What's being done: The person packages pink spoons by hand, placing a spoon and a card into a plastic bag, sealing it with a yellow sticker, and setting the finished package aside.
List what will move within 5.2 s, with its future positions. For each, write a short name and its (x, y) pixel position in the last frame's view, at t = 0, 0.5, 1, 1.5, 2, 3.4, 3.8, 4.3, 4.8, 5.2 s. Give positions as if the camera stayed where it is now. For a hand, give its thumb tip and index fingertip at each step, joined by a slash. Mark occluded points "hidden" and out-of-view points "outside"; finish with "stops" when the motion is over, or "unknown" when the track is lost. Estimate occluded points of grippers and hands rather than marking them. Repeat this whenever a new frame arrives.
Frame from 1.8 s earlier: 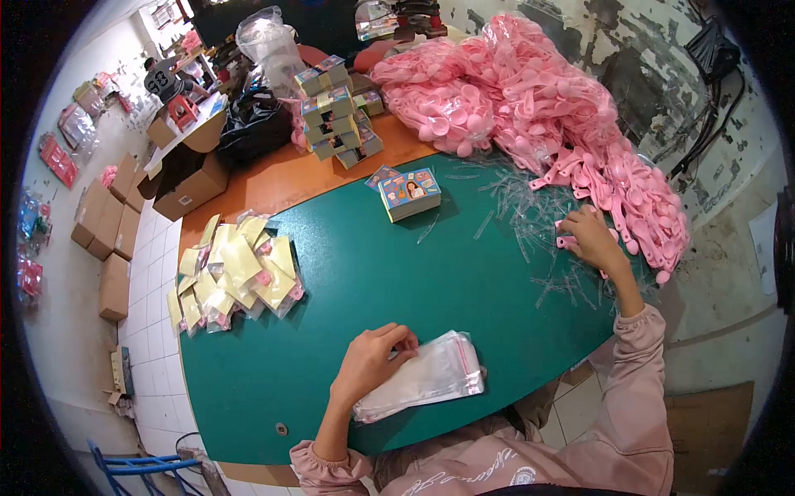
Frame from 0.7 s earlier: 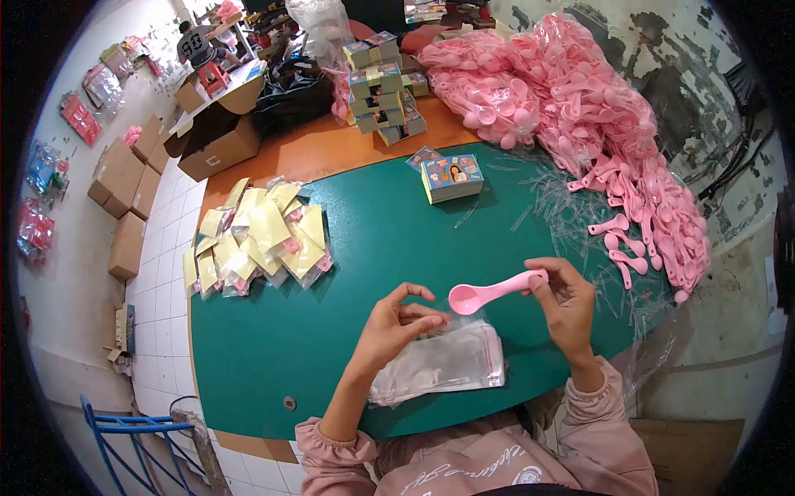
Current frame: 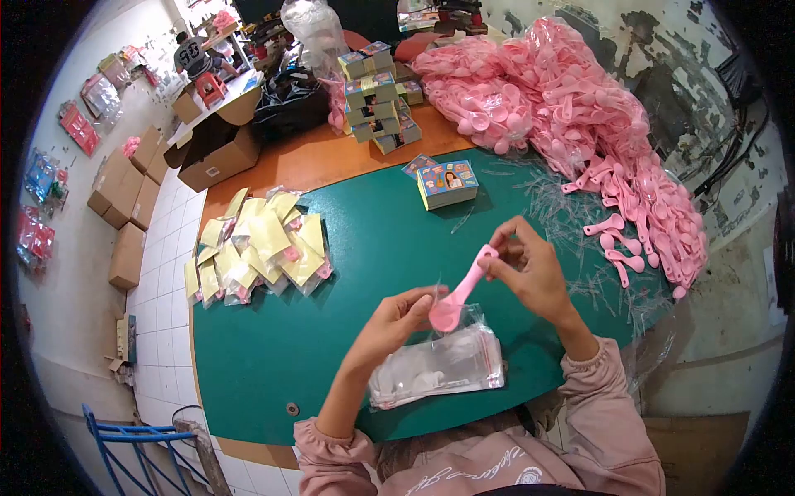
pink plastic spoon: (465, 289) (449, 250) (436, 260) (403, 294) (400, 289) (431, 287) (447, 260) (444, 269) (441, 277) (439, 283)
clear plastic bag: (429, 337) (415, 311) (425, 271) (403, 262) (406, 260) (432, 275) (454, 251) (429, 246) (427, 260) (426, 263)
picture card with yellow back: (447, 179) (447, 179) (447, 179) (440, 178) (449, 183) (433, 269) (444, 246) (431, 234) (429, 249) (427, 249)
left hand: (432, 297)/(446, 295) (420, 275)/(435, 282) (423, 249)/(447, 248) (389, 238)/(413, 242) (392, 237)/(412, 243) (410, 290)/(411, 254) (391, 280)/(373, 253) (413, 295)/(405, 271) (415, 300)/(416, 277) (410, 292)/(416, 279)
right hand: (483, 261)/(495, 248) (465, 218)/(477, 209) (448, 221)/(457, 210) (445, 169)/(444, 169) (468, 165)/(465, 159) (465, 257)/(462, 253) (466, 248)/(469, 239) (435, 306)/(433, 294) (435, 323)/(438, 311) (457, 288)/(459, 275)

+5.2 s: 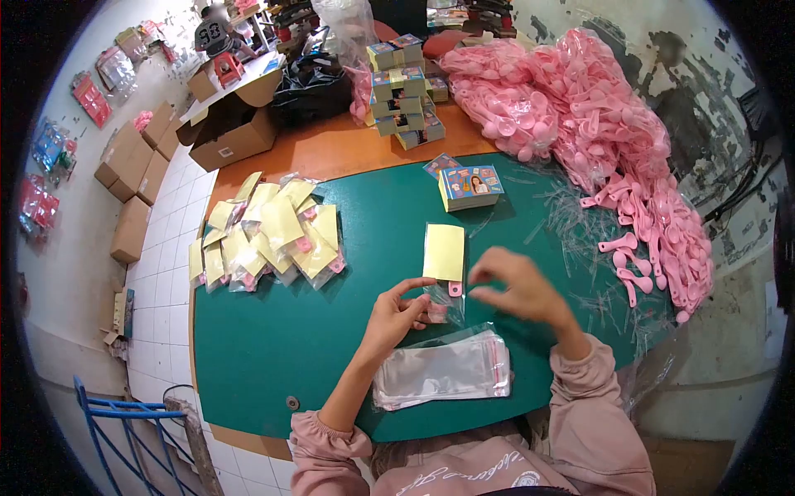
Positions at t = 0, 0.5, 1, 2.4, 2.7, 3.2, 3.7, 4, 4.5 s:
clear plastic bag: (443, 267) (443, 264) (445, 269) (433, 264) (431, 265) (428, 268) (272, 241) (246, 220) (246, 220)
picture card with yellow back: (443, 252) (444, 253) (444, 255) (431, 259) (427, 259) (426, 263) (273, 239) (246, 219) (246, 219)
bunch of pink spoons: (624, 196) (624, 196) (624, 196) (624, 196) (624, 196) (624, 196) (624, 196) (623, 203) (603, 241)
left hand: (426, 295)/(431, 281) (423, 302)/(428, 287) (426, 310)/(434, 296) (431, 301)/(423, 299) (427, 296)/(417, 297) (427, 298)/(417, 275) (278, 255)/(258, 236) (286, 357)/(276, 343) (295, 368)/(290, 358)
right hand: (475, 295)/(478, 282) (434, 324)/(434, 311) (571, 254)/(576, 250) (460, 286)/(464, 287) (463, 283)/(468, 280) (464, 285)/(455, 261) (587, 200)/(581, 194) (617, 177)/(618, 182) (600, 208)/(599, 203)

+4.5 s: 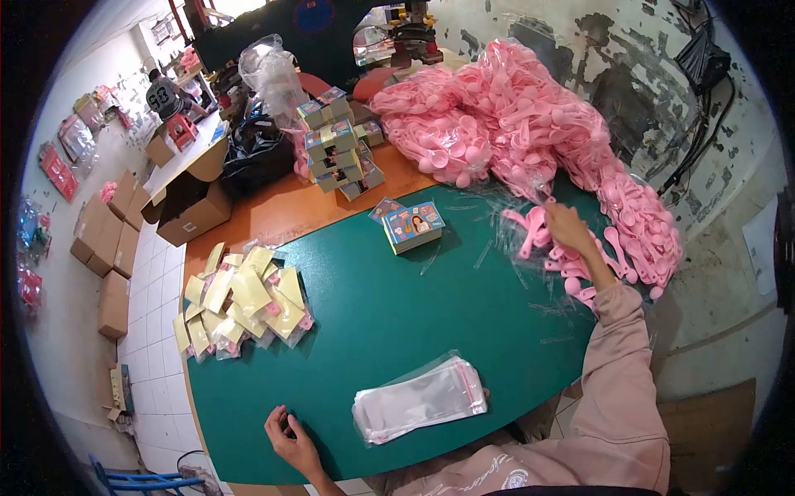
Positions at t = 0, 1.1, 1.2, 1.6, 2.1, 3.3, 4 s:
bunch of pink spoons: (556, 243) (535, 266) stops
pink plastic spoon: hidden hidden hidden hidden (531, 287) (438, 339) (424, 360)
clear plastic bag: (419, 399) (419, 399) (419, 399) (419, 399) (406, 383) (397, 384) (404, 385)
left hand: (288, 419)/(282, 411) (290, 418)/(287, 410) (289, 419)/(286, 411) (405, 388)/(399, 372) (422, 373)/(421, 360) (412, 364)/(411, 340) (414, 356)/(423, 345)
right hand: (546, 214)/(545, 208) (631, 155)/(617, 135) (626, 162)/(615, 148) (508, 279)/(501, 273) (535, 276)/(532, 260) (462, 319)/(461, 306) (439, 330)/(444, 313)

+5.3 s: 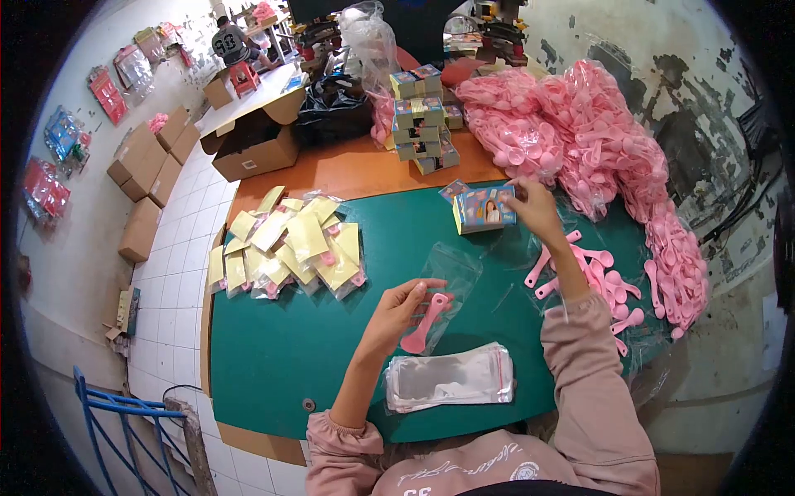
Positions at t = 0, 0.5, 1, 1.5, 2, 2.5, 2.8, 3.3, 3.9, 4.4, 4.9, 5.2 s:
pink plastic spoon: (426, 324) (433, 332) (436, 339) (445, 345) (445, 345) (456, 315) hidden hidden hidden (451, 292) (458, 292) (458, 300)
clear plastic bag: (441, 295) (455, 313) (458, 321) (454, 334) (454, 331) (462, 303) (463, 272) (441, 267) (440, 275) stops
picture card with yellow back: (486, 206) (500, 236) (482, 303) (462, 327) (457, 326) (454, 299) (451, 259) (442, 253) (439, 264) (438, 264) (443, 267) (442, 274)
left hand: (424, 280)/(443, 284) (444, 297)/(456, 302) (447, 305)/(456, 313) (454, 314)/(465, 308) (455, 315)/(464, 297) (421, 320)/(424, 283) (426, 292)/(411, 269) (428, 305)/(417, 282) (425, 307)/(426, 284) (425, 311)/(445, 304) (432, 309)/(437, 298) (437, 313)/(431, 310)
right hand: (501, 202)/(505, 189) (515, 234)/(511, 223) (496, 288)/(496, 276) (476, 309)/(483, 302) (476, 319)/(469, 306) (480, 302)/(484, 295) (469, 285)/(468, 269) (449, 297)/(443, 285) (436, 332)/(437, 321) (591, 223)/(590, 212) (462, 307)/(465, 298) (462, 297)/(467, 297)

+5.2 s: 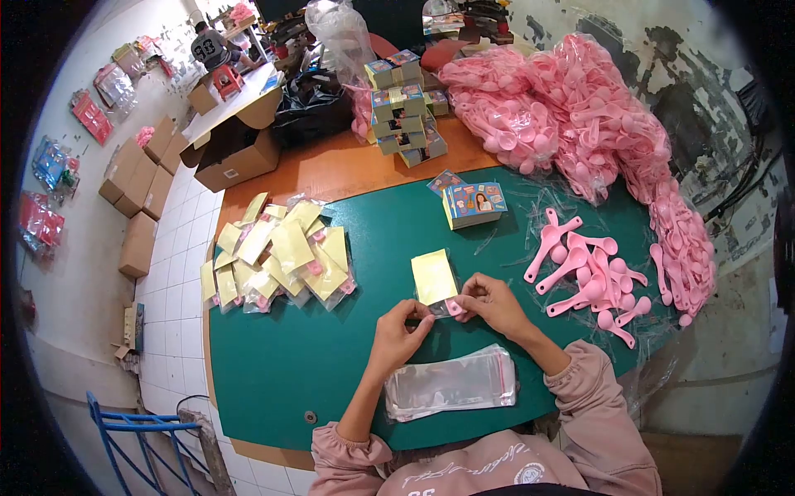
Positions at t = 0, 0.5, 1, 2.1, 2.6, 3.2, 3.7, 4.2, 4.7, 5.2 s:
pink plastic spoon: (452, 305) (451, 305) (313, 269) hidden hidden hidden hidden hidden hidden hidden
clear plastic bag: (436, 283) (432, 283) (271, 271) stops
picture card with yellow back: (434, 277) (431, 275) (264, 272) stops
pink plastic spoon: (542, 253) (542, 253) (539, 262) (617, 241) (609, 241) (558, 278) (492, 317) (480, 334) (465, 325) (395, 322)
clear plastic bag: (451, 383) (451, 383) (451, 383) (453, 381) (452, 378) (450, 356) (443, 362) (447, 365) (457, 327) (414, 329)
left hand: (432, 318)/(425, 315) (426, 313)/(421, 305) (340, 298)/(318, 278) (464, 355)/(465, 350) (467, 354)/(466, 346) (465, 337)/(464, 327) (460, 335)/(462, 320) (464, 334)/(470, 318) (455, 338)/(467, 334) (377, 324)/(406, 302)
right hand: (457, 300)/(462, 299) (455, 297)/(455, 286) (545, 258)/(534, 248) (627, 215)/(628, 211) (630, 221)/(633, 211) (591, 237)/(588, 244) (522, 280)/(524, 285) (499, 296)/(502, 300) (531, 295)/(504, 294) (500, 196)/(509, 189)

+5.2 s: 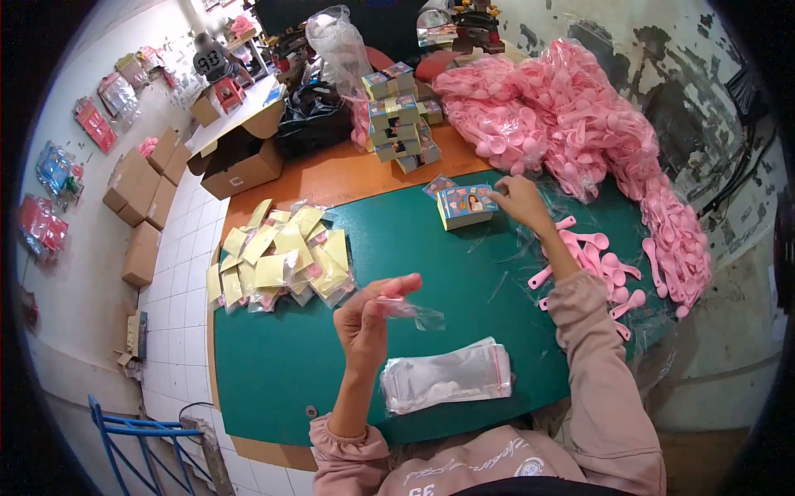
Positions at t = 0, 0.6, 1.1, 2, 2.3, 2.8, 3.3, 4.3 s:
pink plastic spoon: (388, 301) (414, 302) (439, 321) (448, 322) (461, 334) (450, 329) (438, 311) hidden
clear plastic bag: (407, 312) (412, 294) (451, 307) (459, 313) (468, 321) (458, 320) (444, 304) (434, 280)
picture card with yellow back: (468, 201) (459, 201) (466, 255) (478, 285) (475, 308) (451, 315) (431, 300) (430, 269)
left hand: (372, 305)/(399, 287) (401, 283)/(424, 279) (435, 295)/(450, 296) (442, 300)/(453, 304) (460, 314)/(468, 307) (426, 331)/(421, 287) (416, 305)/(413, 285) (424, 324)/(417, 293)
right hand: (491, 197)/(499, 190) (492, 193)/(494, 188) (506, 238)/(502, 222) (516, 265)/(510, 253) (493, 298)/(488, 286) (480, 308)/(479, 298) (462, 299)/(466, 302) (438, 334)/(441, 322)

